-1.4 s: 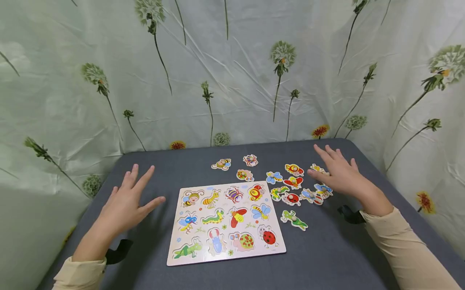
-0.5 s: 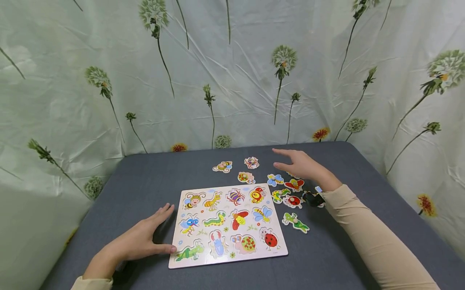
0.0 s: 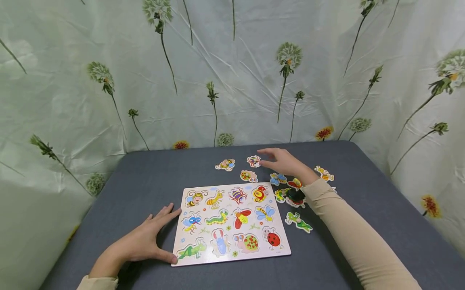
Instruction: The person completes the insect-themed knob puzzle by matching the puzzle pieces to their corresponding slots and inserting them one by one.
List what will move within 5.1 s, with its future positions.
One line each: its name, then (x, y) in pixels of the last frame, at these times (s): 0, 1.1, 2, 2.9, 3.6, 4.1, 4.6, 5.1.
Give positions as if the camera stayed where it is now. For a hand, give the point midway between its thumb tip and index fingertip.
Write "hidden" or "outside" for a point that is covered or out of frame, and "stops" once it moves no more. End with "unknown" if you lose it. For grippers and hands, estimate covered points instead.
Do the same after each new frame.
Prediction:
right hand: (257, 158) (227, 163) (224, 165) (226, 167) (228, 169) (227, 168) (226, 168) (224, 171)

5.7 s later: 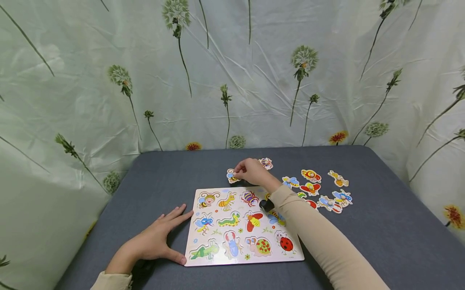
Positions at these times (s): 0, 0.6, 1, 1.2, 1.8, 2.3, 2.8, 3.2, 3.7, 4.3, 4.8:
bee puzzle piece with blue wings: (233, 176) (227, 181) (218, 186) (214, 189) (207, 198) stops
right hand: (232, 177) (225, 182) (217, 189) (213, 192) (204, 200) (203, 202) (202, 203) (202, 202) (203, 203) (205, 202) (220, 194)

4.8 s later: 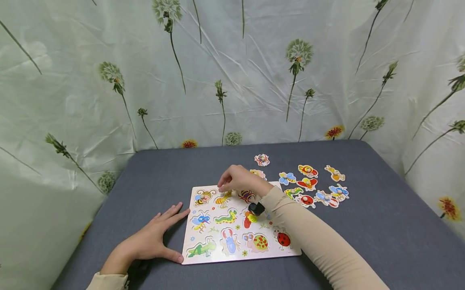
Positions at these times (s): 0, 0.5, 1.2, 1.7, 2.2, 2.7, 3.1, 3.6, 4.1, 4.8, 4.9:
right hand: (217, 192) (238, 181) (270, 167) (287, 166) (304, 166) (321, 167) (330, 169) (334, 172) stops

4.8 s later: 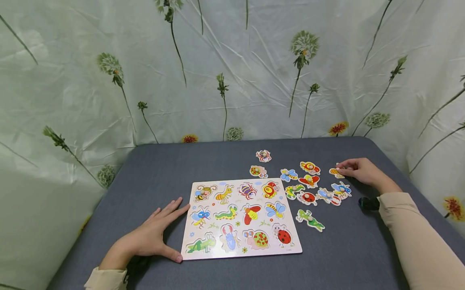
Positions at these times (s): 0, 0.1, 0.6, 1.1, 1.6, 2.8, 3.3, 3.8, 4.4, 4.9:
orange striped ant puzzle piece: (337, 172) (337, 171) (329, 167) (315, 164) (304, 165) (272, 173) (260, 178) (247, 184) (231, 191) (225, 196)
right hand: (338, 171) (338, 170) (329, 164) (315, 162) (304, 163) (272, 172) (259, 177) (245, 182) (228, 190) (222, 194)

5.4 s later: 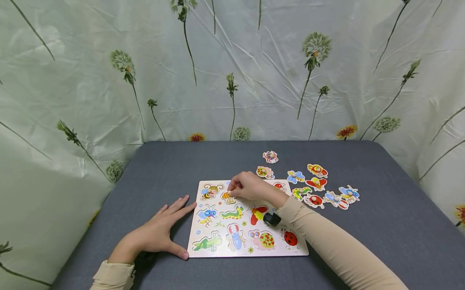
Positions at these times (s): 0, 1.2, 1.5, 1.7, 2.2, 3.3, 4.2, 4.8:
right hand: (226, 196) (227, 196) (227, 196) (227, 196) (227, 196) (263, 152) (272, 156) (270, 157)

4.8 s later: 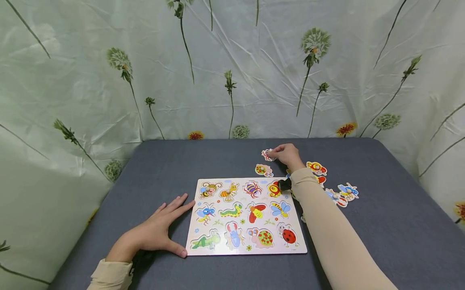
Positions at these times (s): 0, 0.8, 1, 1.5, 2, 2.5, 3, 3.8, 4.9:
purple and red spider puzzle piece: (269, 155) (269, 155) (268, 155) (268, 155) (269, 155) (269, 157) (267, 159) (260, 171) (253, 188)
right hand: (269, 155) (269, 155) (269, 155) (268, 154) (269, 154) (269, 156) (267, 158) (261, 171) (252, 188)

